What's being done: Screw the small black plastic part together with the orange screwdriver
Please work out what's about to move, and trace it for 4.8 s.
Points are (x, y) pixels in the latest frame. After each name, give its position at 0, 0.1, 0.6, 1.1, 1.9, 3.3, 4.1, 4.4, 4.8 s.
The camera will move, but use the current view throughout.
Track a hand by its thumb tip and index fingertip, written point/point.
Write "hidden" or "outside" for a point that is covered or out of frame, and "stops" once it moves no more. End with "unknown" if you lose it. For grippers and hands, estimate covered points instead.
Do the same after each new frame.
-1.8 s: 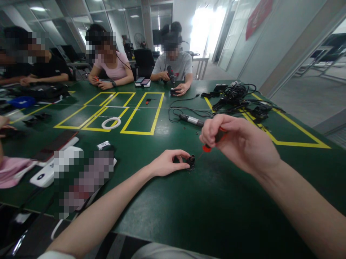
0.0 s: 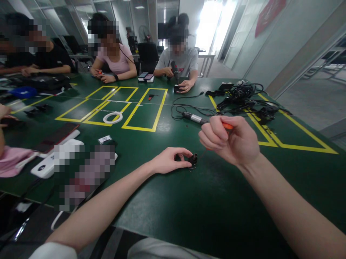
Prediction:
orange and black screwdriver: (216, 135) (220, 137) (216, 138) (218, 138) (219, 142) (218, 136) (216, 136) (221, 136) (217, 134)
right hand: (217, 116)/(229, 139) (222, 115)/(231, 141) (218, 117)/(221, 139) (218, 117)/(226, 143) (221, 122)/(219, 145) (218, 118)/(217, 131) (215, 117)/(214, 133) (220, 115)/(218, 136) (218, 119)/(216, 135)

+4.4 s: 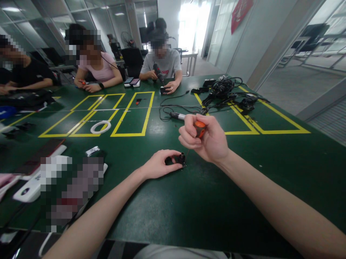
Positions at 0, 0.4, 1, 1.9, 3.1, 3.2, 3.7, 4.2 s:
right hand: (192, 115)/(195, 134) (190, 119)/(193, 134) (193, 119)/(195, 131) (192, 117)/(199, 136) (191, 119)/(194, 132) (190, 117)/(198, 137) (192, 120)/(196, 134) (195, 121)/(195, 133)

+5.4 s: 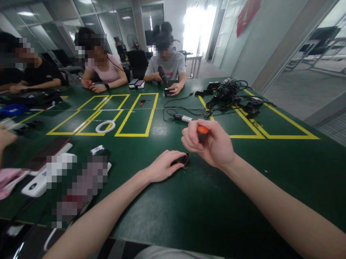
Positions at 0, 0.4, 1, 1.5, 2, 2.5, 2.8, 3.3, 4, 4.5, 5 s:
right hand: (194, 120)/(196, 142) (193, 120)/(191, 139) (196, 121)/(191, 131) (196, 122)/(193, 132) (195, 122)/(193, 135) (195, 118)/(194, 132) (197, 112)/(192, 141) (199, 116)/(196, 139) (194, 115)/(197, 139) (197, 114)/(198, 140) (198, 111)/(199, 135)

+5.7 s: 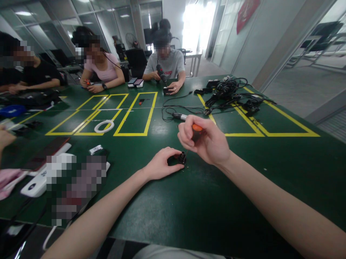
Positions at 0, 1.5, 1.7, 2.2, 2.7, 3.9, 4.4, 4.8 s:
orange and black screwdriver: (194, 135) (197, 135) (197, 136) (205, 138) (188, 143) (200, 146) stops
round black plastic part: (183, 158) (183, 158) (182, 158) (182, 158) (183, 159) (205, 151) (239, 127) (213, 158)
small black plastic block: (173, 160) (173, 160) (173, 160) (173, 160) (174, 160) (182, 163) stops
left hand: (183, 167)/(183, 159) (184, 167)/(184, 158) (184, 167)/(183, 158) (184, 167)/(183, 158) (185, 167)/(183, 160) (175, 150)/(175, 153) stops
right hand: (190, 117)/(192, 136) (194, 119)/(197, 133) (195, 117)/(196, 137) (209, 102)/(214, 136) (182, 147)/(184, 147) (198, 158)/(194, 151) (236, 126)/(240, 124) (213, 164)/(218, 153)

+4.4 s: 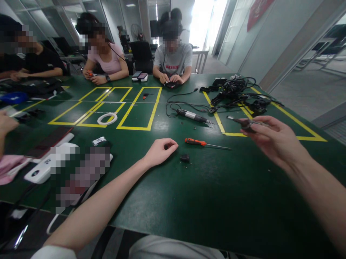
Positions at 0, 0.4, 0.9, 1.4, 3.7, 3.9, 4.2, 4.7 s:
round black plastic part: (246, 126) (216, 156) hidden hidden hidden hidden hidden hidden
right hand: (244, 125)/(247, 124) (217, 161)/(221, 151) unknown

